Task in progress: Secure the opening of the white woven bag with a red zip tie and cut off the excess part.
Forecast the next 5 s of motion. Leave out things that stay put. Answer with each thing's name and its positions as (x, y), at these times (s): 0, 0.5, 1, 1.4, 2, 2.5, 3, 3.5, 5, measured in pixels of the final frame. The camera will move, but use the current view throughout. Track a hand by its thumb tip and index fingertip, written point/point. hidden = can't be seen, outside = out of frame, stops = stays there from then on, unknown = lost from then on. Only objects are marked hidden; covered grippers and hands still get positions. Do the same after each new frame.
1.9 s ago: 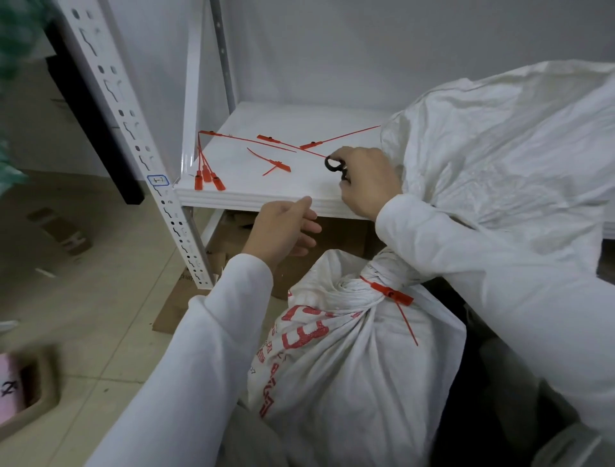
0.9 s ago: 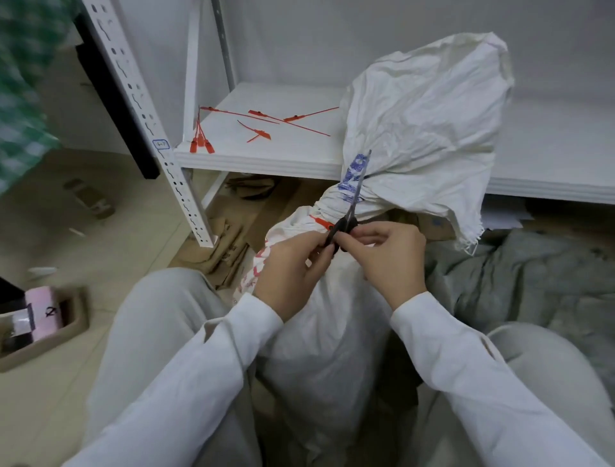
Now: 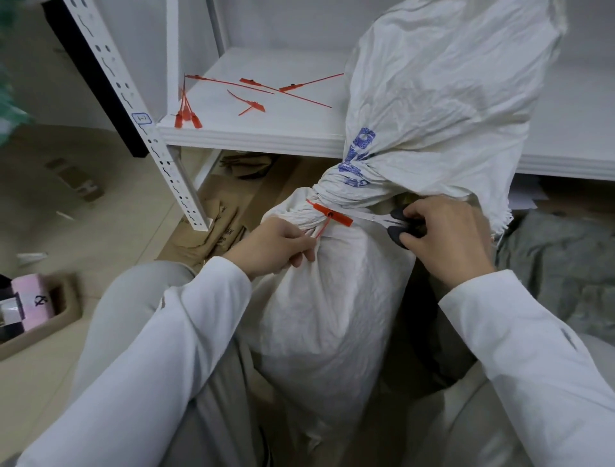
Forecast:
black-handled scissors: (386, 221) (366, 227) (350, 229) (349, 226) (350, 230) (350, 232) (349, 231) (353, 227) (351, 226)
red zip tie: (332, 214) (322, 212) (323, 215) (323, 218) (320, 221) (321, 224) (322, 224) (324, 223) (329, 225)
left hand: (314, 239)/(311, 261) (311, 225)/(307, 245) (327, 246)/(322, 267) (323, 244)/(318, 264) (328, 242)/(311, 259) (328, 241)/(306, 255) (327, 245)/(306, 258) (321, 232)/(298, 245) (308, 221)/(287, 236)
right hand: (397, 231)/(403, 210) (378, 243)/(386, 215) (369, 255)/(381, 235) (365, 250)/(379, 231) (361, 246)/(372, 226) (366, 244)/(373, 229) (363, 240)/(371, 226) (359, 247)/(368, 229) (360, 250)/(370, 230)

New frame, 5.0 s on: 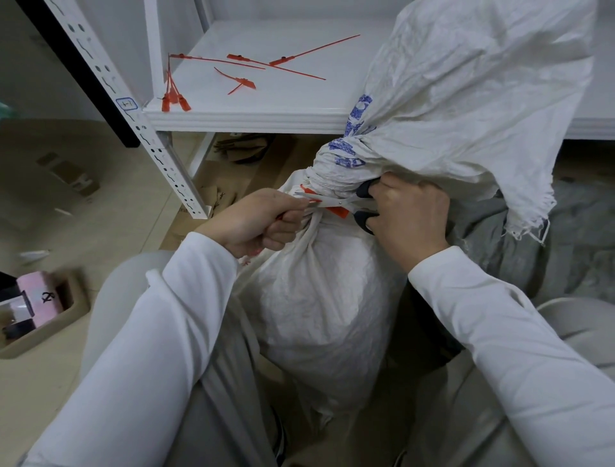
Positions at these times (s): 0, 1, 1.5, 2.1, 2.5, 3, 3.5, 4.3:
black-handled scissors: (352, 204) (347, 205) (351, 203) (344, 208) (357, 195) (365, 208) (331, 187) (291, 102)
thin red zip tie tail: hidden hidden hidden hidden hidden (290, 159) (262, 127) (252, 87)
left hand: (306, 201)/(285, 218) (323, 214)/(299, 230) (307, 196)/(283, 214) (333, 225)/(309, 240) (311, 199)/(282, 218) (293, 176)/(290, 206) (263, 142)/(275, 162) (248, 99)/(255, 93)
right hand: (362, 228)/(372, 206) (360, 222)/(368, 202) (362, 228)/(366, 204) (362, 227)/(366, 204) (376, 219)/(387, 206) (356, 211)/(374, 191) (298, 207)/(342, 220) (259, 106)/(279, 123)

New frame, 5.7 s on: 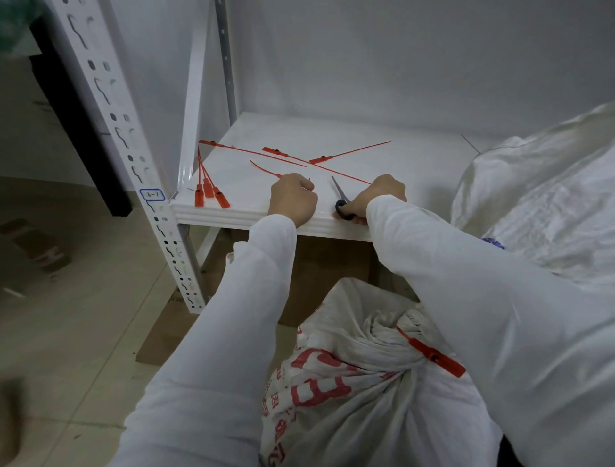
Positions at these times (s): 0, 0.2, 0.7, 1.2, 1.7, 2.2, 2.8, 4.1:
white woven bag: (394, 380) (394, 380) (394, 380) (399, 390) (390, 383) (409, 398) (421, 417) outside
red zip tie: (434, 355) (434, 355) (434, 355) (435, 355) (425, 332) (466, 339) (522, 357) hidden
thin red zip tie tail: (309, 180) (309, 184) (309, 193) stops
left hand: (308, 194)/(310, 183) (307, 194)/(310, 182) (356, 235)/(365, 232) (385, 354)/(397, 325) (407, 340)/(382, 309) (472, 365)/(462, 342) (530, 381)/(510, 343) unknown
right hand: (333, 199)/(360, 200) (330, 200)/(357, 199) (353, 213)/(361, 209) (473, 386)/(482, 386) (437, 458)/(467, 358) (470, 418)/(481, 355) (505, 389)/(513, 380) unknown

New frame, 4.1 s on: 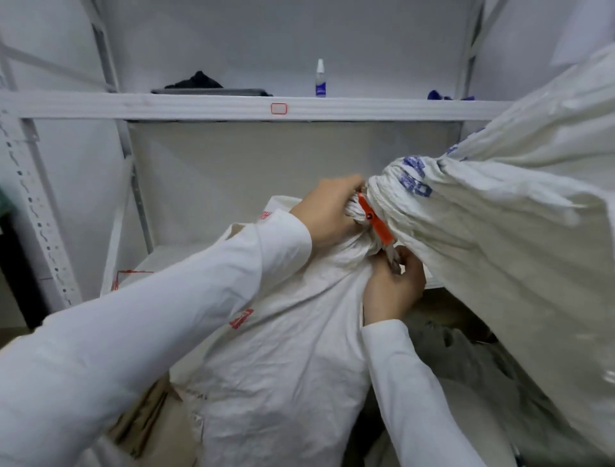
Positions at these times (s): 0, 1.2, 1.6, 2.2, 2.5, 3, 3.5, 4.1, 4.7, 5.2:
white woven bag: (312, 308) (334, 275) (346, 262) (363, 245) (364, 242) (366, 239) (378, 228) (383, 237) (395, 230) (412, 218)
red zip tie: (375, 221) hidden hidden (349, 149) (355, 148) (353, 148) (365, 153) (380, 159) (394, 157) (406, 155)
left hand: (370, 217)/(362, 202) (342, 286)/(328, 225) unknown

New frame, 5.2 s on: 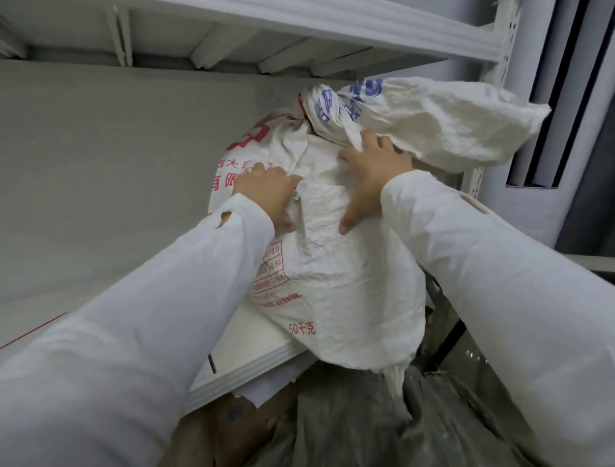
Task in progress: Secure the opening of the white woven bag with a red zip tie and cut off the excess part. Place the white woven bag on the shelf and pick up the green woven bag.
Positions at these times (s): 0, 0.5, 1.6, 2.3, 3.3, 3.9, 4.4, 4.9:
white woven bag: (327, 221) (318, 196) (321, 196) (335, 228) stops
red zip tie: (303, 106) (288, 126) (301, 119) (308, 116) hidden hidden hidden hidden
green woven bag: (394, 428) (394, 428) (394, 428) (394, 428) outside outside outside outside
left hand: (290, 218)/(296, 183) (295, 223)/(291, 175) (290, 242)/(272, 193) (302, 273)/(297, 221) outside outside outside outside
right hand: (341, 230)/(345, 160) (332, 203)/(342, 182) (355, 220)/(349, 191) (345, 266)/(345, 214) outside outside outside outside

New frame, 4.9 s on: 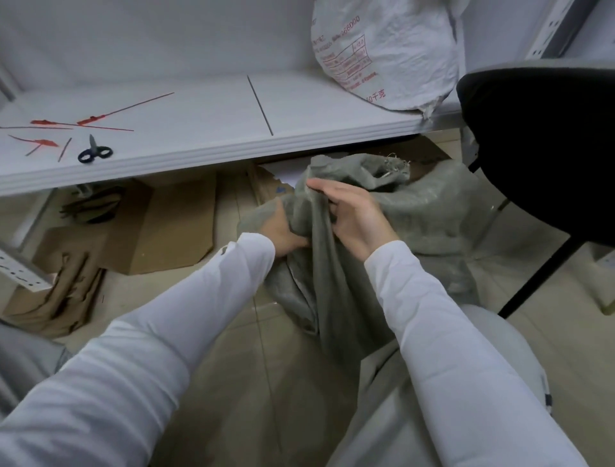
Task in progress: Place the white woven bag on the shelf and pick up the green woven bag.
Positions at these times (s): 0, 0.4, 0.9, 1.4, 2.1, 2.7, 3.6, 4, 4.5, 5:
green woven bag: (360, 255) (357, 257) (360, 256) (357, 256) (332, 263) (237, 277) (203, 295) (214, 295) (196, 264) (206, 283)
left hand: (324, 240)/(300, 206) (296, 232)/(279, 221) (317, 183)/(306, 188) (332, 227)/(322, 222) (273, 189)/(265, 186) (156, 149)/(159, 154) (69, 195)/(69, 194) (147, 213)/(131, 176) (43, 151)/(58, 147) (93, 183)/(89, 188)
right hand: (320, 190)/(305, 183) (387, 187)/(406, 176) (296, 230)/(303, 237) (322, 192)/(305, 195) (321, 240)/(321, 241) (198, 234)/(194, 233) (197, 205)/(214, 204) (183, 228)/(191, 231) (170, 161)/(182, 162) (169, 195)/(180, 181)

